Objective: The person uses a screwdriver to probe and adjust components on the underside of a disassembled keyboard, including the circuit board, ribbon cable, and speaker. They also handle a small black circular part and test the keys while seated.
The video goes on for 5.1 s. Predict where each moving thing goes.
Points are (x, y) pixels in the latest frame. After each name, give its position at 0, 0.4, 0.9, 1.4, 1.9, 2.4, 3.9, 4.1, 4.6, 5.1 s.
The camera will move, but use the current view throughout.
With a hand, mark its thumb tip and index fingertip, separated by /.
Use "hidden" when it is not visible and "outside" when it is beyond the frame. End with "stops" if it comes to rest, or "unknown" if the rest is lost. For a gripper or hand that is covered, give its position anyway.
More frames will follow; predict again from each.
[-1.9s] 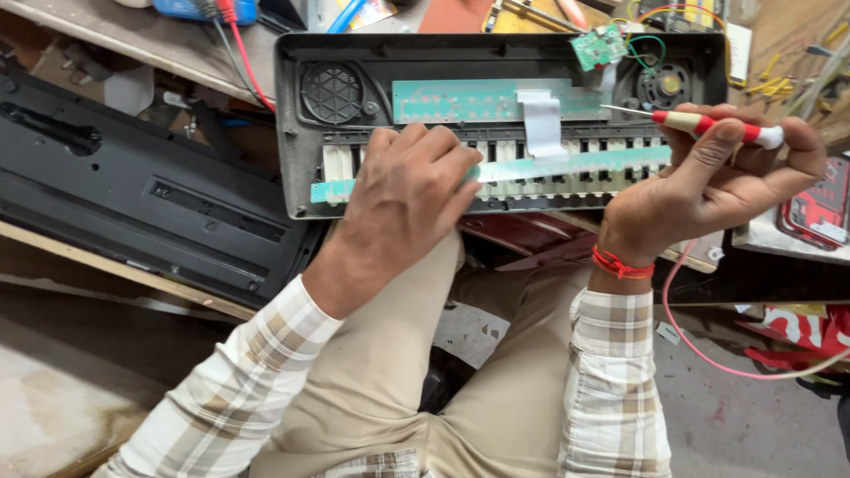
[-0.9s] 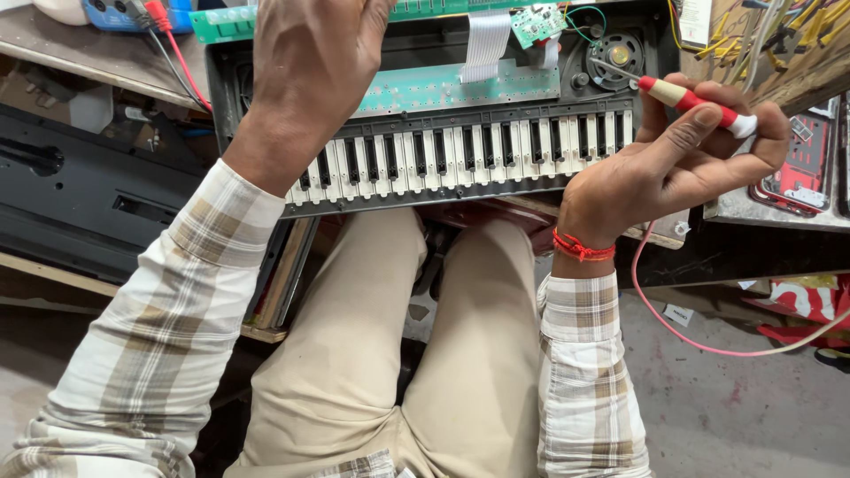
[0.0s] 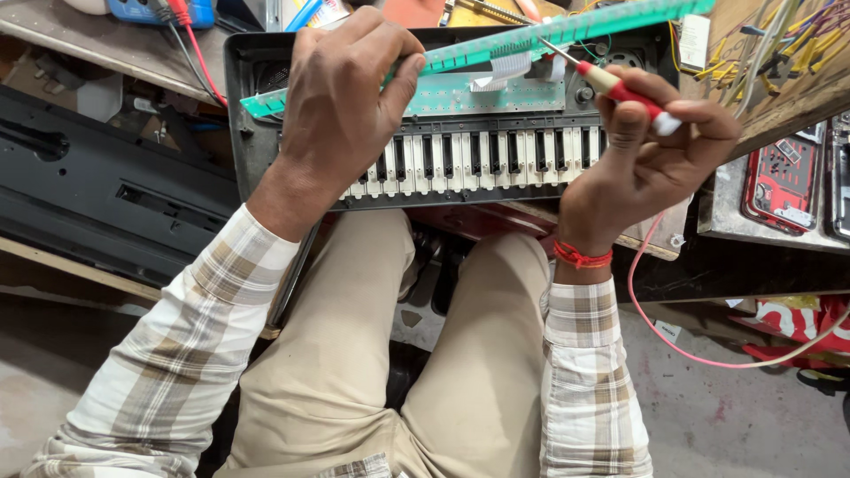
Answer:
red and cream screwdriver: (618, 89) (634, 121) (707, 45) (644, 25) (635, 20) (665, 56) (678, 51) (673, 56) (689, 57) (678, 59)
long narrow green circuit board: (471, 53) (478, 87) (459, 155) (434, 161) (430, 163) (423, 177) stops
left hand: (416, 58)/(408, 69) (422, 95)/(410, 96) (461, 167)/(454, 140) (552, 198)/(530, 139) (555, 181)/(532, 127) (537, 184)/(526, 120) (551, 210)/(539, 147) stops
right hand: (636, 103)/(677, 106) (681, 120)/(709, 106) (783, 16)/(722, 40) outside outside (680, 32)/(714, 29) (703, 25)/(734, 29) (700, 36)/(736, 36) (704, 55)/(750, 42) (698, 66)/(733, 44)

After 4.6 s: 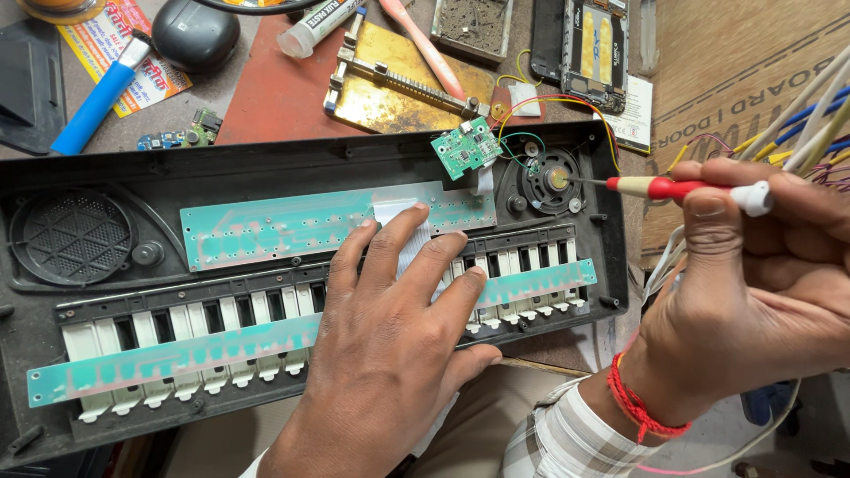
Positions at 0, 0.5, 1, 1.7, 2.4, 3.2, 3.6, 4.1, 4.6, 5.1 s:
right hand: (687, 191)/(749, 187) (677, 199)/(725, 183) (681, 193)/(730, 190) (672, 192)/(723, 186) (682, 196)/(734, 189) (695, 190)/(746, 182) (688, 177)/(737, 181) (688, 178)/(743, 182) (690, 195)/(735, 189) (694, 198)/(739, 190)

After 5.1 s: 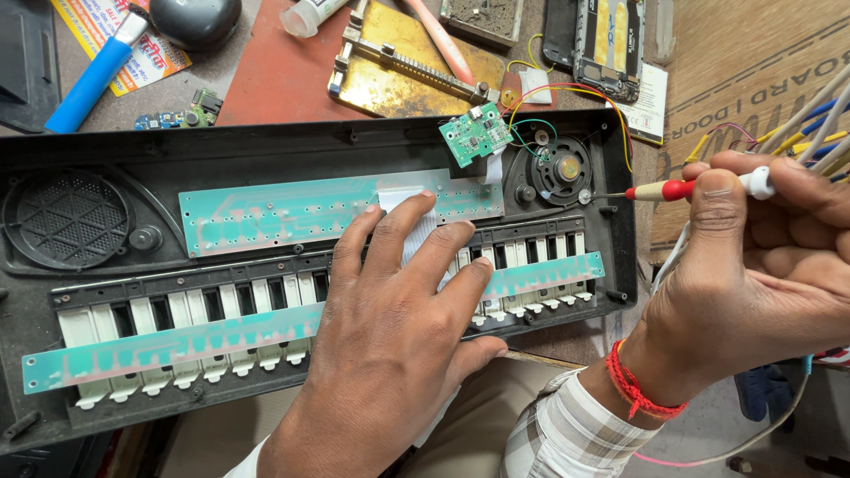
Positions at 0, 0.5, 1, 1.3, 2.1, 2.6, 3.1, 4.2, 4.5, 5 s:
red and cream screwdriver: (679, 190) (673, 188) (677, 188) (677, 187) (675, 185) (670, 186) (669, 183) (659, 187) (662, 184) (664, 176)
right hand: (710, 192)/(759, 184) (698, 183)/(756, 177) (710, 185)/(759, 179) (708, 183)/(747, 175) (689, 176)/(746, 171) (688, 193)/(738, 174) (684, 184)/(737, 174) (680, 194)/(733, 181) (687, 182)/(738, 172) (655, 186)/(733, 172)

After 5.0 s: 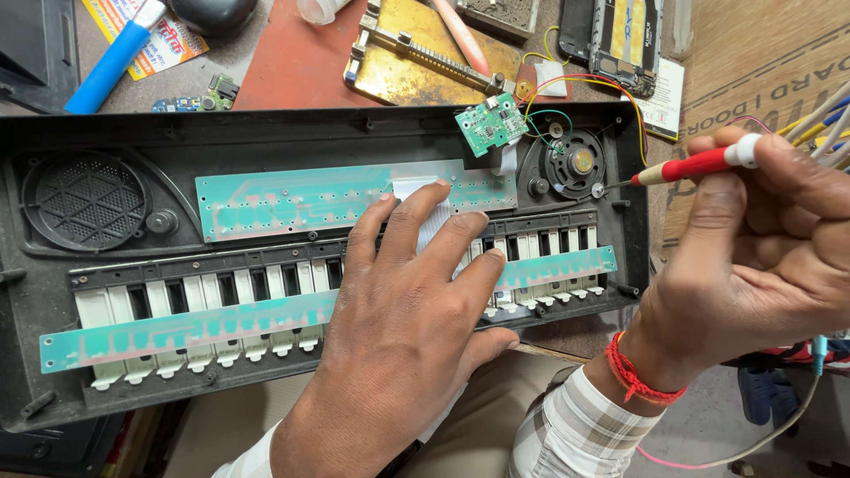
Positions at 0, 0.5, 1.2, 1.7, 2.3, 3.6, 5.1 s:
red and cream screwdriver: (680, 169) (674, 170) (669, 173) (667, 173) (682, 176) (674, 175) (656, 151)
right hand: (670, 179)/(751, 165) (681, 185)/(745, 169) (677, 177)/(737, 165) (679, 180)/(731, 165) (684, 181)/(743, 162) (700, 185)/(726, 168) (677, 177)/(743, 175)

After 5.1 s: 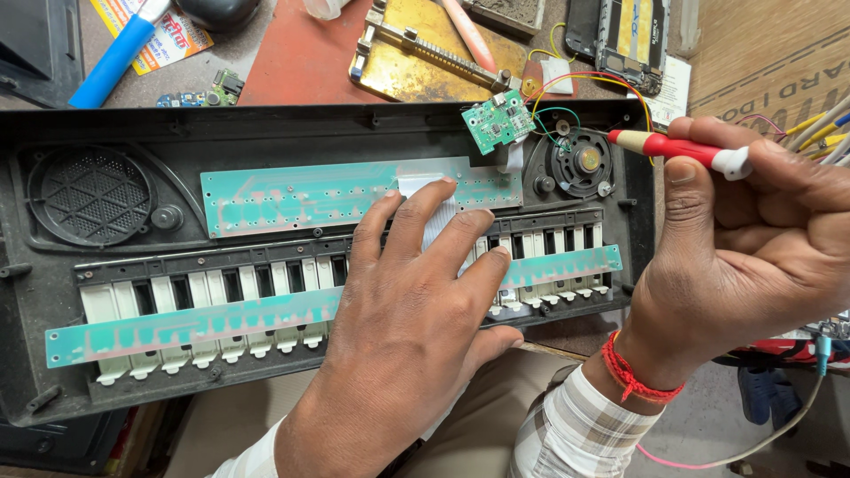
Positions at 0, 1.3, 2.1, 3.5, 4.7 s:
red and cream screwdriver: (661, 146) (605, 114) (601, 118) stops
left hand: (514, 347)/(498, 265) (508, 338)/(484, 279) (508, 347)/(488, 276) (513, 350)/(479, 290) (512, 349)/(479, 288)
right hand: (682, 172)/(749, 169) (640, 76)/(683, 113) (634, 87)/(683, 82) (625, 85)/(660, 87) (628, 76)/(678, 77)

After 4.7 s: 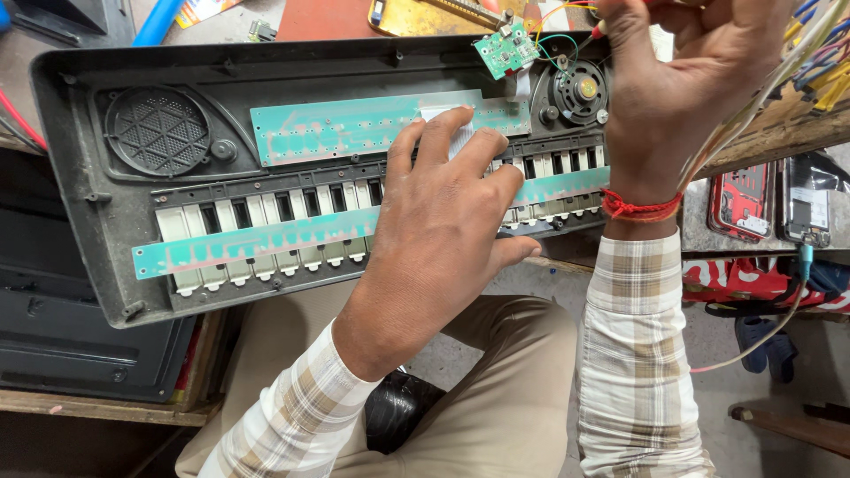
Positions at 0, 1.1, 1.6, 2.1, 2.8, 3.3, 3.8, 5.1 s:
red and cream screwdriver: (598, 29) (622, 12) (621, 10) (622, 10) (618, 16) (626, 8) (619, 13) (810, 82)
right hand: outside outside outside outside outside outside outside (749, 80)/(733, 78)

